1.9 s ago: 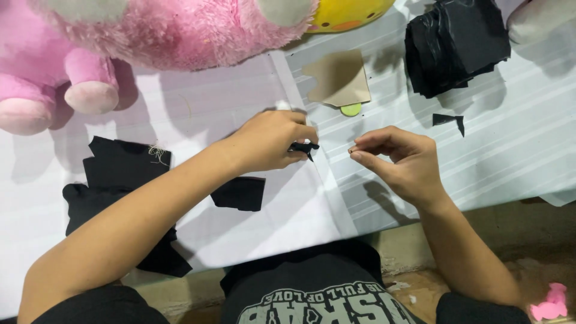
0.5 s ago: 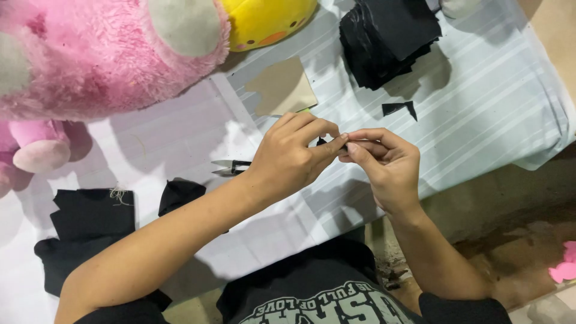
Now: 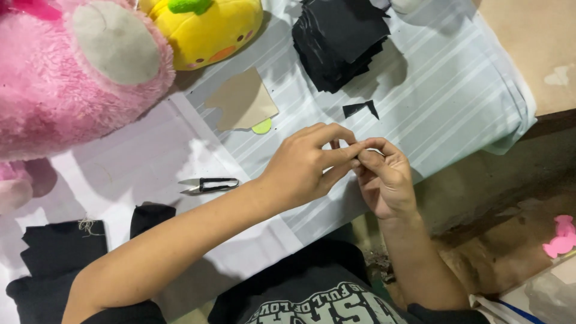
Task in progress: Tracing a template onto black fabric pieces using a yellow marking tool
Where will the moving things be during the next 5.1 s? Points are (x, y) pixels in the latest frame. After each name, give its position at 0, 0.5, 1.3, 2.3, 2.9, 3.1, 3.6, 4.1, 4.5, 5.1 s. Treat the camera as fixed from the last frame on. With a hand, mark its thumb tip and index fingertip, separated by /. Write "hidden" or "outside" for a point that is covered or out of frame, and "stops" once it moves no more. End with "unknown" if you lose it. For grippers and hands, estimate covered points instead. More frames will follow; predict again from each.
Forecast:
small crumpled black fabric scrap: (342, 154) (395, 155) (395, 129) (409, 132) (376, 133) (359, 148) hidden hidden hidden hidden
small pointed black fabric scrap: (361, 109) (375, 113) hidden (397, 132) (374, 138) (359, 153) hidden hidden hidden hidden
left hand: (353, 158)/(365, 148) (361, 106)/(364, 108) (386, 126)/(388, 127) (383, 126)/(380, 126) (378, 128)/(370, 129) (355, 139)/(353, 140) (162, 210)/(164, 194) (169, 209)/(170, 191) (306, 263)/(341, 192) (308, 175)/(312, 177)
right hand: (365, 154)/(364, 148) (405, 150)/(409, 144) (401, 128)/(406, 124) (416, 130)/(427, 127) (387, 139)/(383, 130) (366, 143)/(367, 133) outside (323, 115)/(319, 81) (285, 252)/(234, 190) (241, 173)/(235, 149)

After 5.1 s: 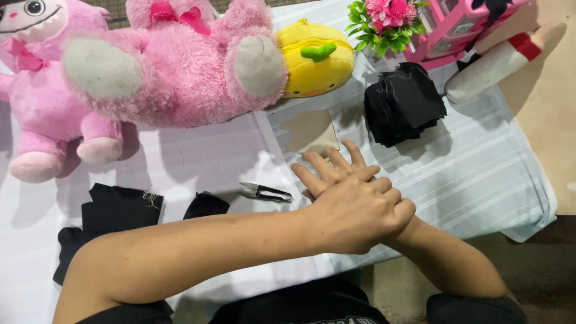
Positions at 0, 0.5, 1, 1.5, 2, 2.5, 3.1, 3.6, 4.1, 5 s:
left hand: (380, 200)/(385, 202) (415, 216)/(411, 212) (410, 238)/(395, 236) (365, 197)/(375, 178) (415, 200)/(407, 207) (416, 218)/(420, 201) (418, 209)/(438, 188) (301, 213)/(314, 209) (246, 195)/(256, 185) (244, 185)/(248, 173)
right hand: (302, 188)/(301, 166) (402, 142)/(376, 133) (331, 178)/(320, 182) (350, 160)/(355, 166) (311, 179)/(346, 186) (322, 174)/(351, 182) (338, 174)/(363, 187) (480, 245)/(496, 233) (381, 187)/(387, 153) (336, 174)/(320, 161)

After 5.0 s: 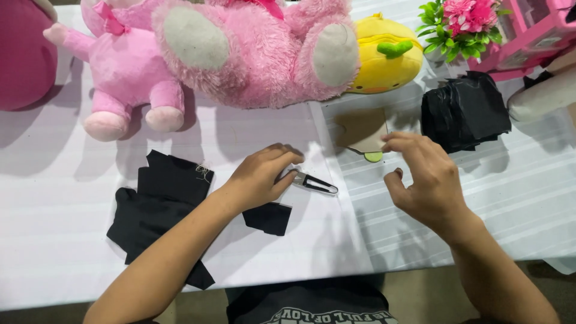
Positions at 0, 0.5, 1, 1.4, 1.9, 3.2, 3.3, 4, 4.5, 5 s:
rectangular black fabric piece: (266, 215) (263, 208) (274, 199) (294, 184) (298, 182) (299, 182) (299, 180) (296, 177) (296, 181) (297, 182)
left hand: (295, 174)/(300, 162) (254, 181)/(251, 168) (277, 178)/(280, 168) (303, 153)/(304, 145) (295, 148)/(295, 139) (294, 148)/(296, 139) (293, 147)/(295, 139) (289, 139)/(290, 132) (293, 151)/(297, 144) (294, 150)/(299, 145)
right hand: (393, 176)/(379, 160) (357, 175)/(339, 171) (311, 170)/(302, 158) (307, 165)/(311, 171) (307, 159)/(306, 157) (311, 160)/(307, 158) (310, 160)/(307, 158) (312, 164)/(306, 161) (365, 223)/(357, 190) (361, 201)/(349, 179)

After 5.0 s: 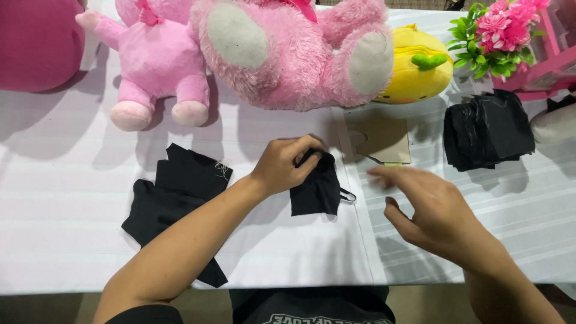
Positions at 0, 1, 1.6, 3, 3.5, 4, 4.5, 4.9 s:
rectangular black fabric piece: (316, 186) (316, 184) (313, 184) (295, 187) (297, 202) stops
black-handled thread snips: (347, 195) (347, 195) (347, 195) (344, 193) (397, 215) (392, 214) stops
left hand: (317, 154)/(323, 150) (324, 148)/(330, 143) (312, 146)/(318, 143) (302, 228)/(309, 218) (383, 157)/(381, 143) (384, 153)/(383, 128) (377, 142)/(378, 126) (360, 148)/(359, 139)
right hand: (385, 211)/(374, 188) (335, 163)/(332, 161) (333, 149)/(330, 145) (358, 203)/(358, 194) (413, 220)/(411, 214) (453, 240)/(460, 206) (418, 236)/(413, 212) (424, 247)/(410, 223)

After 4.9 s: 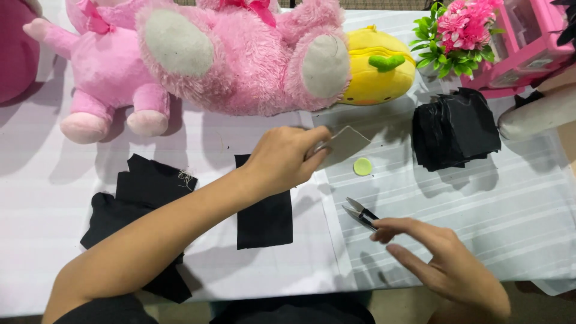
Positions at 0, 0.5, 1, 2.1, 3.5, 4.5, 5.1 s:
cardboard vest-shaped template: (341, 146) (288, 166) (281, 158) (278, 157) (278, 159) (287, 157) (269, 170)
left hand: (325, 152)/(322, 143) (265, 152)/(272, 151) (267, 155)/(271, 158) (265, 164)/(274, 156) (264, 163)/(271, 153) (269, 177)/(273, 163) (258, 174)/(263, 158)
right hand: (390, 251)/(375, 227) (355, 180)/(347, 172) (338, 187)/(325, 174) (286, 168)/(289, 146) (289, 164)/(297, 131) (313, 152)/(312, 134) (298, 159)/(302, 128)

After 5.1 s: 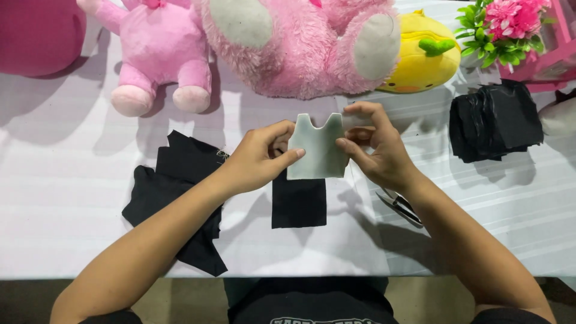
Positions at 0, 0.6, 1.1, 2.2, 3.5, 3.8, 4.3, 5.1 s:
rectangular black fabric piece: (299, 198) (299, 198) (299, 198) (299, 198) (299, 198) (303, 178) (305, 174) (312, 194)
cardboard vest-shaped template: (317, 148) (309, 152) (306, 151) (316, 150) (314, 156) (337, 142) (368, 125) (311, 164)
left hand: (301, 154)/(307, 139) (295, 152)/(301, 141) (288, 152)/(296, 112) (303, 160)/(307, 148) (307, 168)/(311, 155) (299, 197)/(297, 195) (326, 225)/(330, 217) (318, 229)/(318, 226)
right hand: (341, 141)/(347, 111) (367, 201)/(370, 185) (358, 177)/(334, 164) (333, 155)/(345, 125) (305, 180)/(328, 131) (318, 167)/(358, 117) (346, 154)/(389, 107) (316, 191)/(312, 149)

